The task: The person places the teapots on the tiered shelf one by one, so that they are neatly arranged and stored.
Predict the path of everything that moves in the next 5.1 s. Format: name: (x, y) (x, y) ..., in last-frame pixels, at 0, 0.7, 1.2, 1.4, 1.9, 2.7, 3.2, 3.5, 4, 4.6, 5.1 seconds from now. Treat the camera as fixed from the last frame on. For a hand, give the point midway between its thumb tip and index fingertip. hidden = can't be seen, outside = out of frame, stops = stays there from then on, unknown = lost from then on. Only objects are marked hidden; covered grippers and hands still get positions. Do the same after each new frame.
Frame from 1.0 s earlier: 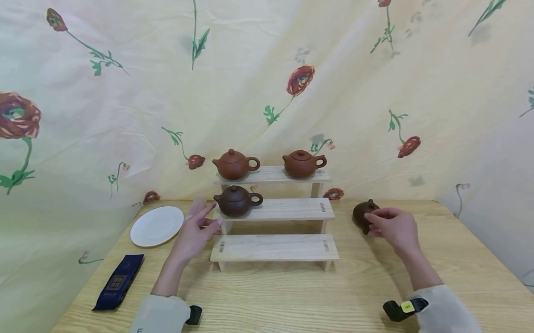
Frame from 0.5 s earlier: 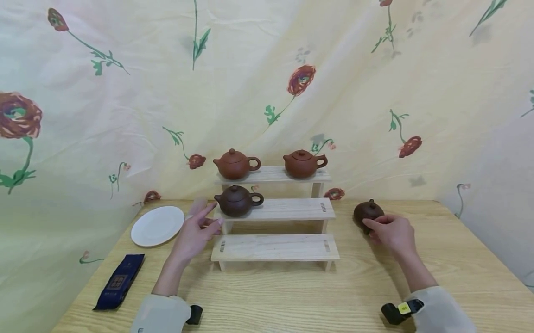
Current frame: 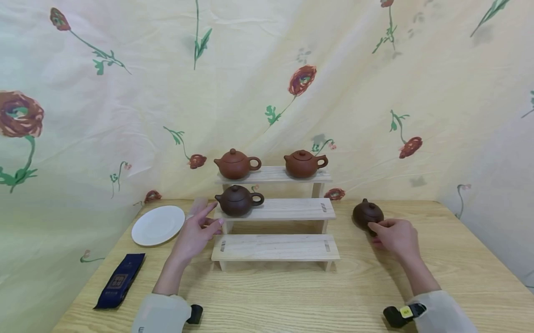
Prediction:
dark brown clay teapot: (367, 216) (366, 216) (366, 211) (367, 208) (368, 204) (358, 193) (338, 191) (321, 195) (307, 196) (303, 197) (301, 199)
right hand: (381, 227) (387, 228) (389, 223) (391, 219) (393, 213) (387, 197) (370, 192) (351, 194) (335, 195) (332, 195) (330, 198)

